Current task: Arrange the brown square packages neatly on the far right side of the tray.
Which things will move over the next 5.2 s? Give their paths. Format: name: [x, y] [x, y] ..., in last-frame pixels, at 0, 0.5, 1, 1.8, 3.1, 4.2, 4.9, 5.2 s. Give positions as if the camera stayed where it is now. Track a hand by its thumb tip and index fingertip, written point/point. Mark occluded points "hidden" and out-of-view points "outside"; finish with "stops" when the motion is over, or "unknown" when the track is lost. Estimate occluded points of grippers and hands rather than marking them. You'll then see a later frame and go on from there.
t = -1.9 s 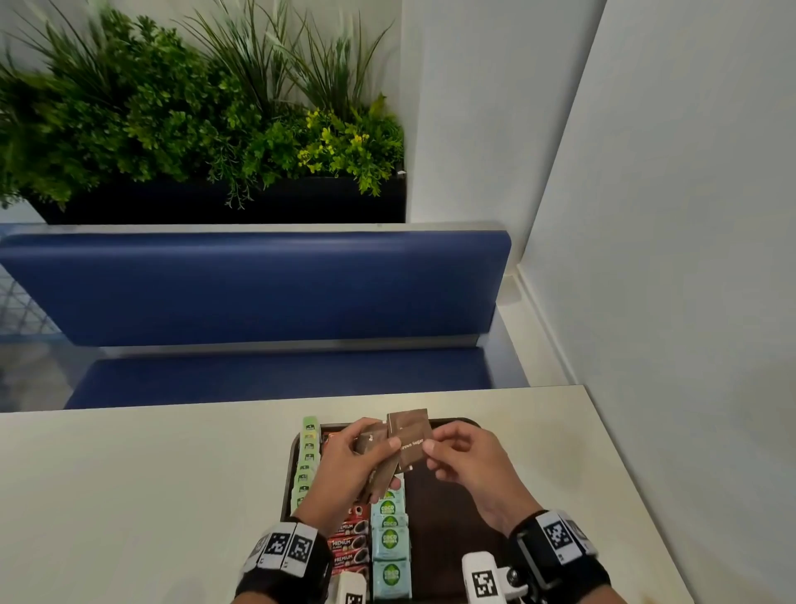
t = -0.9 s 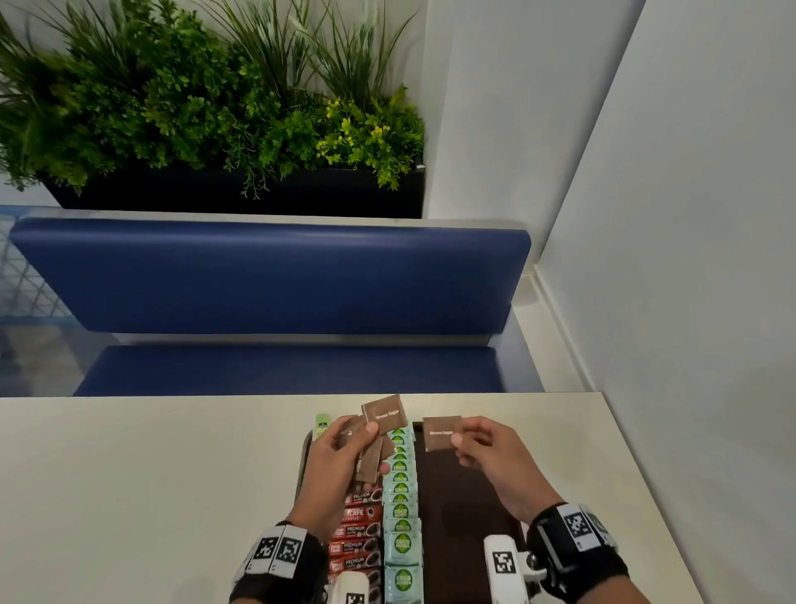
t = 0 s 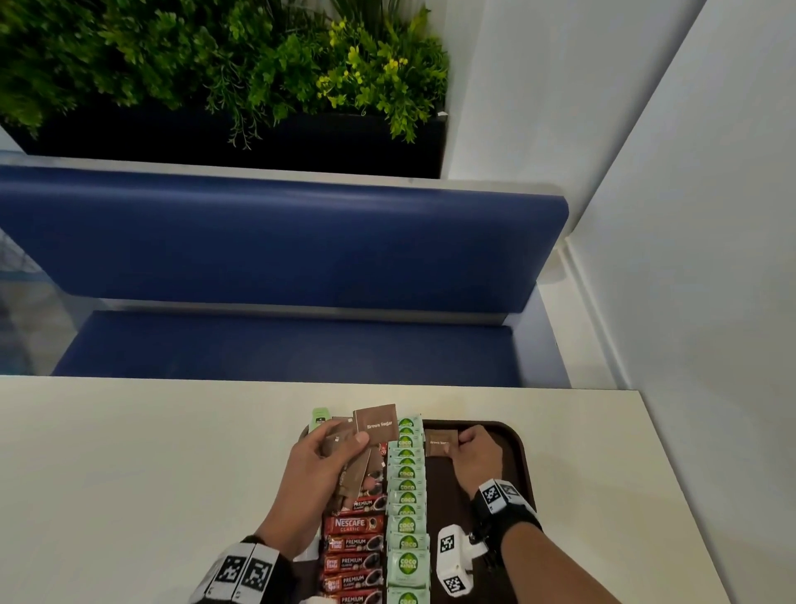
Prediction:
bunch of brown sugar packets: [357, 450] [355, 452] [370, 450] [381, 443] [390, 457] [402, 460] [375, 470] [377, 469]
brown sugar packet: [376, 423] [374, 426] [389, 425] [448, 443] [443, 458] stops
brown sugar packet: hidden hidden hidden hidden hidden [476, 429] [443, 473] [443, 472]
left hand: [363, 433]/[363, 423] [361, 436]/[361, 426] [377, 432]/[375, 422] [393, 420]/[389, 418] [403, 430]/[402, 428] [420, 456]/[413, 434] [395, 466]/[387, 444] [393, 462]/[384, 441]
right hand: [451, 445]/[460, 446] [448, 444]/[458, 447] [448, 421]/[456, 421] [458, 448]/[460, 445] [433, 433]/[440, 433] [477, 436]/[472, 427] [458, 469]/[451, 464] [455, 468]/[452, 457]

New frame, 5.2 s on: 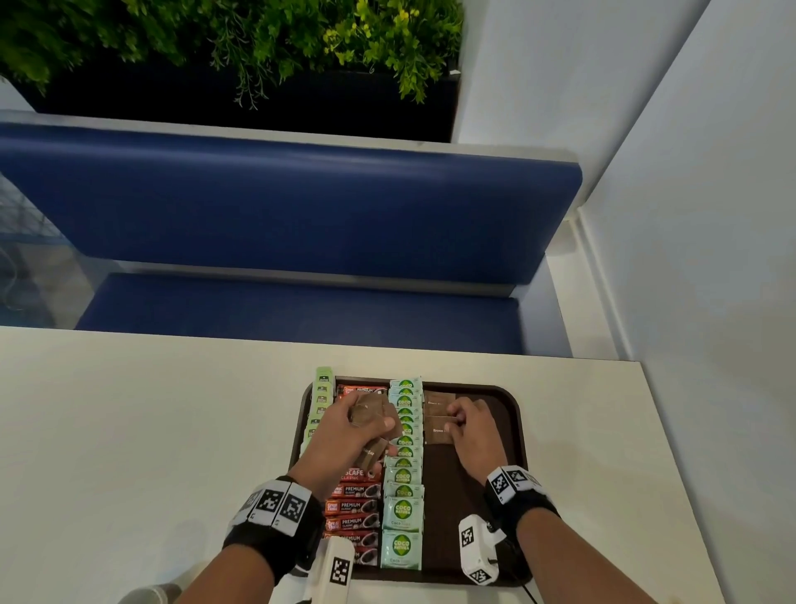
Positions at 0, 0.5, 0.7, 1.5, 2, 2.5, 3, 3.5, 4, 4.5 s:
bunch of brown sugar packets: [374, 422] [397, 424] [410, 423] [390, 412] [376, 419] [371, 422] [385, 425] [405, 426] [386, 426] [371, 429]
brown sugar packet: hidden hidden hidden [468, 412] [443, 442] stops
brown sugar packet: hidden hidden hidden hidden hidden hidden hidden [432, 425] [462, 416] [442, 451]
left hand: [390, 416]/[382, 397] [417, 412]/[409, 400] [430, 401]/[428, 399] [399, 394]/[397, 390] [385, 404]/[381, 400] [381, 406]/[377, 401] [377, 408]/[387, 401] [412, 413]/[415, 403] [393, 419]/[388, 404] [378, 421]/[375, 407]
right hand: [451, 427]/[449, 417] [452, 412]/[449, 410] [430, 429]/[437, 411] [473, 412]/[475, 407] [445, 439]/[452, 439] [447, 446]/[459, 443] [447, 419]/[460, 422] [437, 436]/[446, 422] [476, 427]/[477, 424] [452, 455]/[457, 453]

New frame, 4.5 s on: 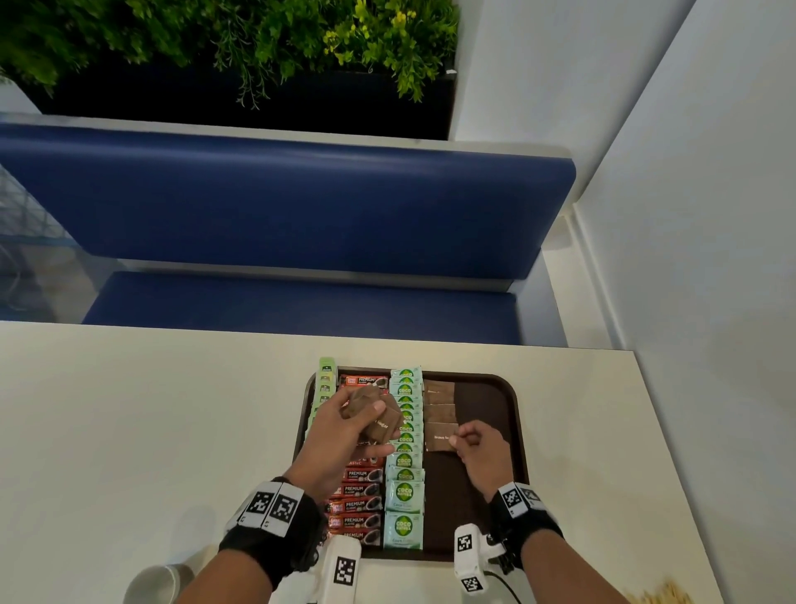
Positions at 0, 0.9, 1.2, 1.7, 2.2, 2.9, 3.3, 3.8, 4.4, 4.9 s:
bunch of brown sugar packets: [373, 412] [397, 402] [408, 390] [402, 391] [381, 396] [376, 400] [396, 402] [415, 408] [395, 418] [390, 411]
brown sugar packet: hidden hidden [431, 393] [431, 399] [446, 445] [441, 452] stops
brown sugar packet: hidden hidden hidden hidden hidden hidden hidden [426, 397] [434, 424] [431, 435]
left hand: [380, 405]/[377, 391] [409, 392]/[402, 381] [419, 382]/[418, 375] [413, 383]/[408, 376] [385, 387]/[380, 378] [383, 389]/[376, 380] [413, 391]/[407, 382] [423, 398]/[431, 381] [417, 414]/[411, 390] [412, 412]/[410, 385]
right hand: [451, 441]/[457, 439] [430, 404]/[442, 399] [430, 402]/[447, 383] [440, 406]/[445, 400] [453, 451]/[459, 449] [446, 458]/[459, 453] [415, 415]/[428, 399] [440, 412]/[442, 410] [442, 415]/[446, 409] [449, 427]/[447, 425]

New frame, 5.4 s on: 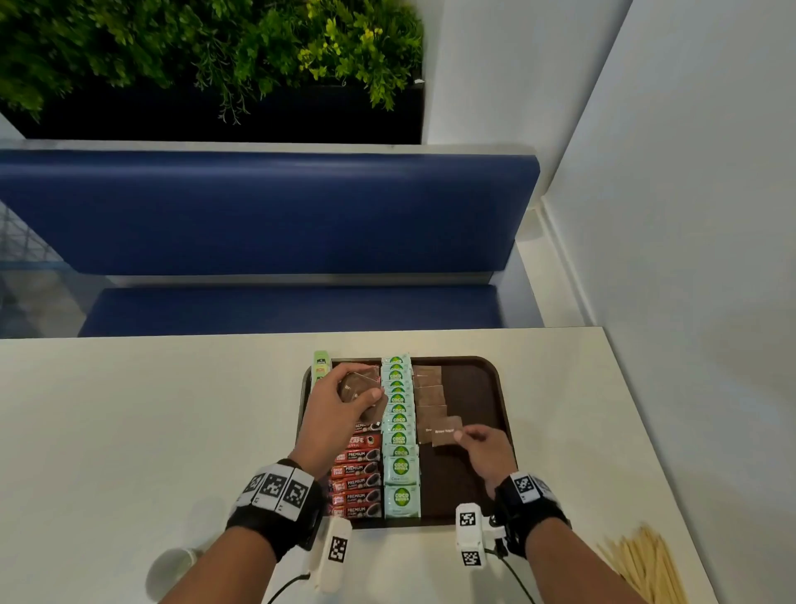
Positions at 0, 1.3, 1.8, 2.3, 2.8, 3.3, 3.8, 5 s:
bunch of brown sugar packets: [363, 394] [354, 407] [381, 401] [383, 392] [370, 396] [353, 412] [350, 411] [400, 413]
brown sugar packet: hidden hidden hidden [416, 391] [435, 387] [438, 447] stops
left hand: [378, 388]/[371, 368] [367, 399]/[359, 378] [398, 394]/[385, 376] [409, 396]/[396, 372] [393, 397]/[384, 384] [375, 414]/[367, 402] [371, 412]/[361, 402] [402, 401]/[401, 397]
right hand: [452, 437]/[454, 436] [444, 444]/[450, 449] [408, 402]/[410, 405] [414, 409]/[416, 400] [449, 403]/[446, 395] [452, 458]/[448, 457] [447, 461]/[451, 457] [429, 410]/[428, 402]

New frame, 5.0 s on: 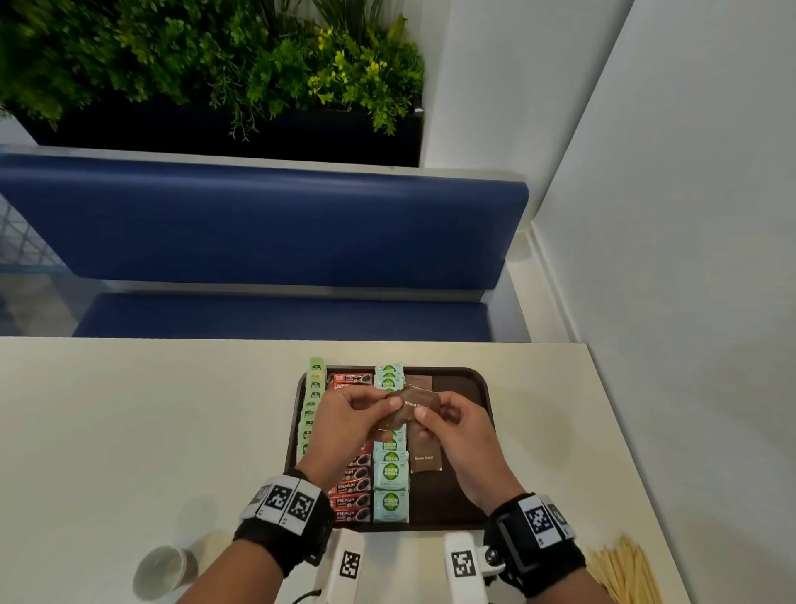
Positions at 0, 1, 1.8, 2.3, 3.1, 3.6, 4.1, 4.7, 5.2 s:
bunch of brown sugar packets: [393, 412] [409, 400] hidden hidden hidden hidden hidden hidden hidden
brown sugar packet: [417, 403] [428, 402] [426, 466] stops
brown sugar packet: hidden hidden [366, 410] [371, 410] [428, 462] [427, 477] [426, 482] stops
pile of brown sugar packets: [567, 580] [567, 580] [567, 580] [567, 580] [567, 580] [567, 580] [567, 580] [567, 580] outside
left hand: [396, 401]/[395, 398] [404, 417]/[405, 405] [356, 425]/[355, 416] [361, 424]/[360, 414] [380, 433]/[377, 424] [376, 441]/[373, 432] [374, 446]/[371, 436] [522, 527]/[522, 522] outside/[558, 524]
right hand: [421, 411]/[420, 403] [430, 411]/[428, 401] [435, 475]/[437, 473] [432, 475]/[447, 465] [438, 461]/[440, 460] [439, 478]/[440, 477] [438, 481]/[442, 481] [540, 570]/[542, 566] outside

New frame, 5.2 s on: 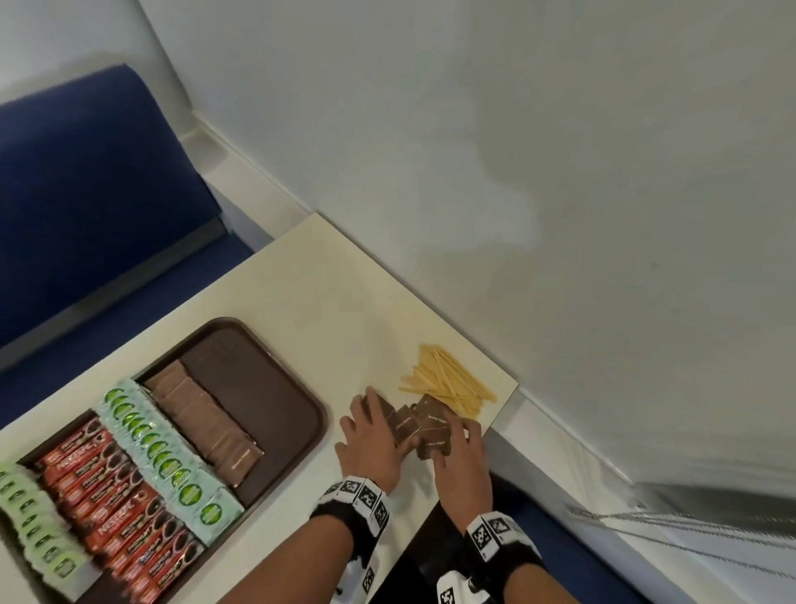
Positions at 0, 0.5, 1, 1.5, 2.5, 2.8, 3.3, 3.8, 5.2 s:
pile of brown sugar packets: [419, 425] [409, 433] [398, 440] [383, 440] [253, 453] [244, 467] [193, 451] [159, 443] [125, 471]
left hand: [418, 433]/[368, 385] [387, 457]/[384, 413] [378, 467]/[387, 432] [353, 465]/[355, 434] [225, 479]/[217, 459] [212, 509]/[206, 475] [158, 500]/[174, 461] [86, 465]/[121, 452] [76, 477]/[73, 455]
right hand: [438, 452]/[443, 412] [421, 456]/[431, 420] [403, 458]/[412, 423] [403, 455]/[404, 412] [390, 456]/[386, 427] [359, 464]/[360, 433] [153, 492]/[145, 446] [118, 509]/[108, 446] [135, 453]/[130, 448]

